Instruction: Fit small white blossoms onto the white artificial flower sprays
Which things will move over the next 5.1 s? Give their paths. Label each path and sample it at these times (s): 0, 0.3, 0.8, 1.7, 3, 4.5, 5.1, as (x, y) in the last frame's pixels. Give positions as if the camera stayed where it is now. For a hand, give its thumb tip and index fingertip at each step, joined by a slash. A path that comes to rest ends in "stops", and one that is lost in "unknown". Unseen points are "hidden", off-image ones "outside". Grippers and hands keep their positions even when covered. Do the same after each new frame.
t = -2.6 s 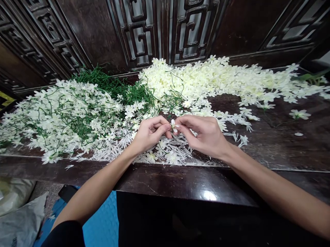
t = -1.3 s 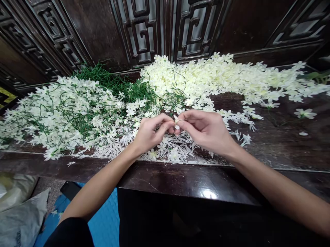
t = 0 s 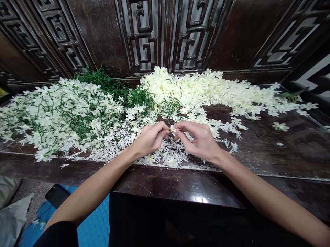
left hand: (166, 132)/(169, 136) (163, 131)/(169, 136) (167, 128)/(170, 128) (146, 116)/(158, 106) (155, 115)/(154, 112) (162, 124)/(160, 119) (166, 124)/(165, 121)
right hand: (177, 132)/(171, 133) (175, 133)/(171, 136) (171, 130)/(172, 130) (176, 127)/(176, 124) (175, 133)/(170, 130) (170, 139)/(165, 137) (175, 128)/(170, 128)

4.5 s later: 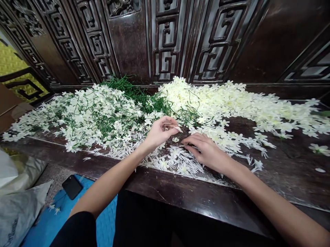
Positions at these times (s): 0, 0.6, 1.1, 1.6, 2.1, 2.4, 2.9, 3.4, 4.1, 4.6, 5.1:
small white blossom: (178, 129) (182, 129) (190, 132) (188, 136) (189, 136) (192, 134) (195, 131) (192, 133) (192, 135) (191, 138) (190, 139)
left hand: (180, 130)/(178, 126) (184, 131)/(183, 129) (186, 134)/(191, 132) (190, 138)/(190, 136) (188, 139)/(189, 134) (187, 131)/(188, 132) (183, 129)/(187, 129) (189, 135)/(190, 137) (187, 136)/(189, 140) (186, 138)/(188, 143) (186, 139)/(189, 144)
right hand: (186, 147)/(180, 144) (194, 136)/(188, 136) (195, 137)/(190, 136) (192, 139)/(189, 137) (185, 143)/(184, 136) (189, 137)/(190, 137) (194, 133)/(192, 133) (190, 138)/(190, 136) (194, 138)/(188, 138) (193, 139)/(186, 140) (193, 141)/(185, 142)

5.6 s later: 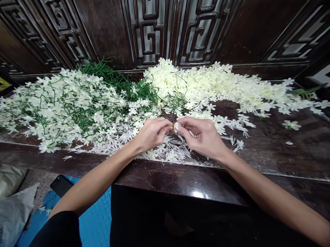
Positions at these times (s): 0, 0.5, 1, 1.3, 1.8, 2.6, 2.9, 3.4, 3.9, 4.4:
small white blossom: (163, 128) (163, 128) (163, 128) (163, 128) (166, 120) (167, 120) (169, 118) (173, 121) (174, 122) (174, 125)
left hand: (170, 128)/(174, 131) (173, 122)/(177, 124) (160, 108)/(157, 104) (166, 116)/(168, 109) (167, 122)/(171, 113) (169, 120)/(168, 113) (170, 120)/(168, 116) (175, 125)/(172, 120) (174, 123)/(175, 120) (177, 126)/(177, 124)
right hand: (179, 129)/(171, 130) (179, 124)/(177, 123) (176, 128)/(176, 124) (178, 131)/(172, 130) (179, 126)/(173, 123) (177, 125)/(172, 123) (177, 127)/(176, 127) (177, 127)/(173, 127) (178, 125)/(171, 127) (178, 128)/(172, 131)

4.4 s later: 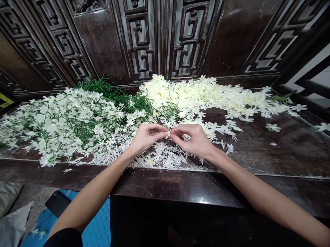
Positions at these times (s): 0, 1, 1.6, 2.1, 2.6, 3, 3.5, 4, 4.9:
small white blossom: (168, 134) (168, 133) (169, 132) (170, 130) (169, 131) (170, 131) (172, 128) (174, 126) (171, 131)
left hand: (171, 135)/(171, 132) (170, 134)/(171, 131) (169, 135)/(169, 129) (169, 132)/(169, 126) (157, 119)/(162, 118) (161, 123)/(167, 122) (169, 132)/(166, 128) (167, 129)/(169, 129) (167, 131)/(169, 133)
right hand: (172, 136)/(167, 139) (171, 133)/(167, 137) (168, 137)/(170, 134) (170, 135)/(171, 133) (169, 135)/(168, 132) (167, 136)/(169, 134) (169, 132)/(170, 131) (172, 129)/(173, 128) (172, 134)/(169, 134)

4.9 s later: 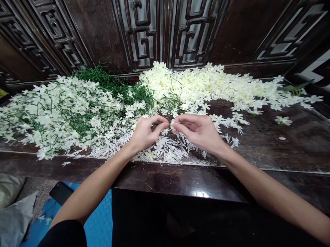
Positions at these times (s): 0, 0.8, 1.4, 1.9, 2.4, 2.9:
left hand: (168, 124)/(170, 126) (168, 126)/(170, 128) (162, 127)/(168, 129) (168, 125)/(171, 123) (167, 127)/(171, 129) (165, 128)/(170, 134)
right hand: (173, 127)/(170, 127) (174, 129)/(170, 129) (170, 131)/(170, 131) (174, 126)/(171, 126) (175, 129)/(173, 131) (167, 133)/(172, 134)

